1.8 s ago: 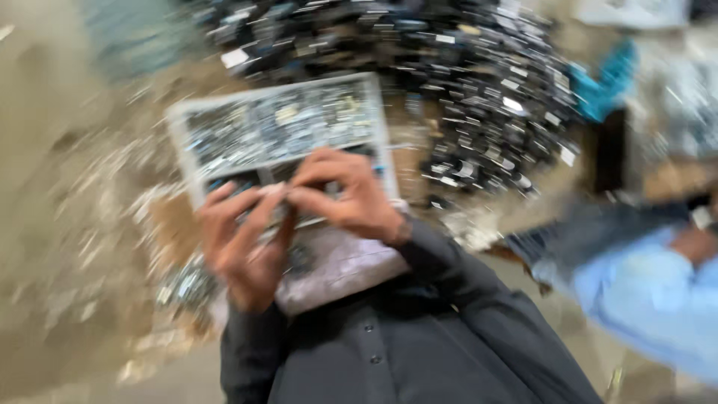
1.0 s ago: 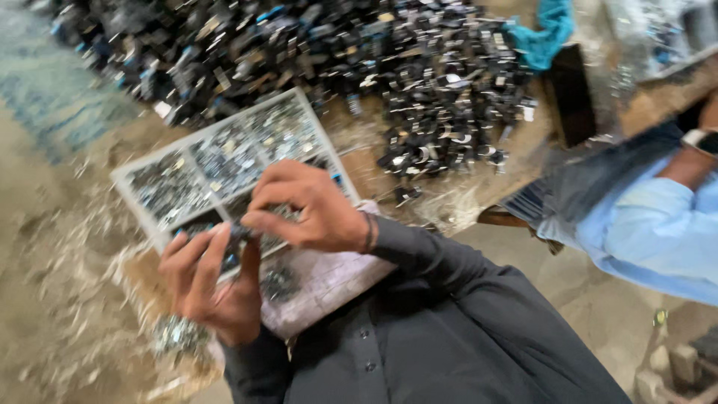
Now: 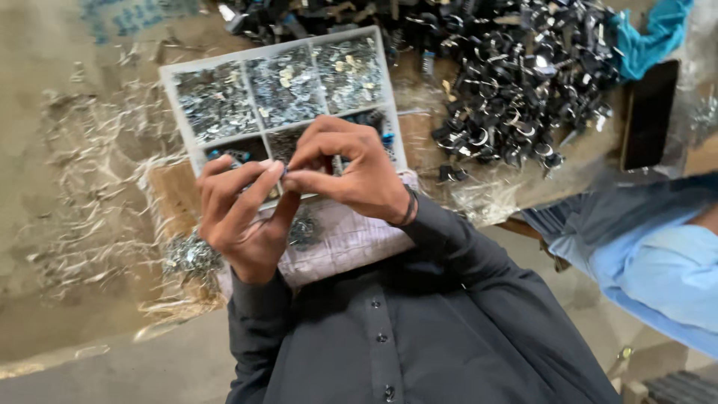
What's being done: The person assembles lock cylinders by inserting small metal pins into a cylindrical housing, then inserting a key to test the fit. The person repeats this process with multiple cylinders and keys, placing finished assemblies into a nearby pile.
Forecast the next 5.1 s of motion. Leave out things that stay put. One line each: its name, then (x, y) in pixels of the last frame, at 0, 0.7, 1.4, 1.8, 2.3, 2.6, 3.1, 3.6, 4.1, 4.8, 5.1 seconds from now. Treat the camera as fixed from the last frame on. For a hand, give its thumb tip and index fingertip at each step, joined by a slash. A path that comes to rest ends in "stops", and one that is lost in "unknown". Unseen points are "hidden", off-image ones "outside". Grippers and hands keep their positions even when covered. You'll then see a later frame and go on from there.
metal lock cylinder with blue cap: (283, 176) (263, 193) (211, 298) (197, 322) (211, 307) (219, 300) (204, 313) (261, 289) (353, 285) (372, 277) (377, 276)
left hand: (299, 182)/(280, 166) (292, 208)/(239, 186) (245, 294)/(192, 298) (229, 316)/(174, 321) (242, 305)/(192, 305) (246, 299)/(198, 298) (234, 308)/(182, 308) (285, 288)/(246, 282) (360, 291)/(340, 272) (380, 287)/(367, 268) (384, 286)/(372, 266)
right hand: (292, 182)/(296, 169) (335, 261)/(334, 242) (299, 300)/(288, 277) (267, 307)/(236, 257) (269, 307)/(239, 259) (272, 302)/(253, 263) (282, 299)/(267, 292) (311, 311)/(305, 301) (376, 295)/(376, 287) (385, 268)/(383, 274) (387, 265)/(387, 270)

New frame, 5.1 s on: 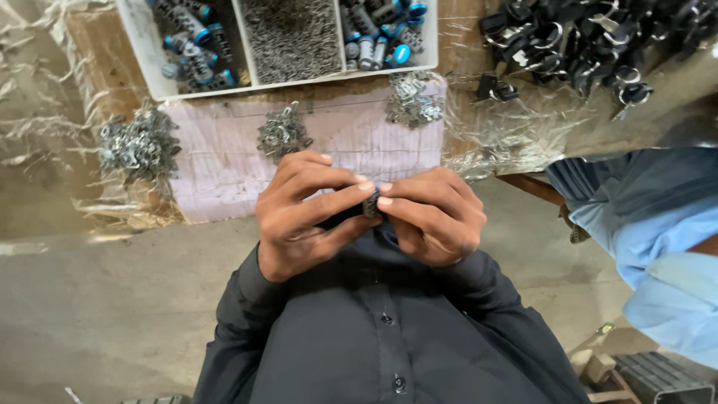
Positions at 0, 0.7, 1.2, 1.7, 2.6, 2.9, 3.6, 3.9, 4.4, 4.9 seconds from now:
metal lock cylinder with blue cap: (371, 203) (305, 212) (139, 240) (271, 220) (355, 198) (361, 189) (355, 189) (359, 190) (365, 195) (371, 202)
left hand: (379, 217)/(367, 188) (308, 230)/(284, 199) (182, 255)/(110, 235) (292, 235)/(253, 205) (363, 216)/(345, 182) (369, 205)/(351, 174) (366, 211)/(347, 171) (368, 213)/(352, 171) (373, 218)/(359, 179) (377, 223)/(366, 185)
right hand: (387, 192)/(386, 197) (321, 215)/(320, 194) (234, 218)/(207, 158) (325, 192)/(315, 182) (367, 192)/(376, 187) (373, 187)/(371, 186) (368, 195)/(407, 132) (370, 197)/(410, 142) (381, 195)/(401, 161) (390, 195)/(402, 173)

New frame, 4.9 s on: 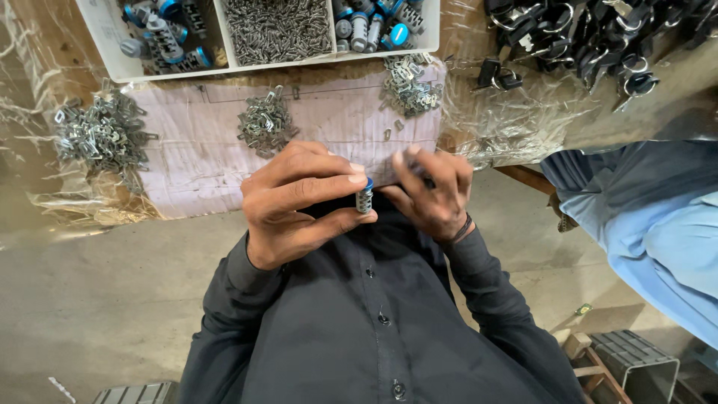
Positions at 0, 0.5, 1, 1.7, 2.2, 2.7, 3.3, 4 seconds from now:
metal lock cylinder with blue cap: (365, 196) (382, 205) (380, 202) (324, 200) (296, 199) (342, 203) (342, 203) (355, 203)
left hand: (370, 218)/(360, 179) (381, 223)/(377, 187) (380, 216)/(375, 185) (333, 221)/(305, 187) (314, 219)/(279, 184) (351, 222)/(330, 185) (349, 218)/(330, 184) (361, 219)/(345, 184)
right hand: (382, 186)/(396, 163) (406, 199)/(419, 200) (396, 194)/(396, 200) (343, 195)/(356, 151) (356, 215)/(345, 207) (367, 189)/(370, 178) (366, 210)/(365, 202) (375, 206)/(374, 187)

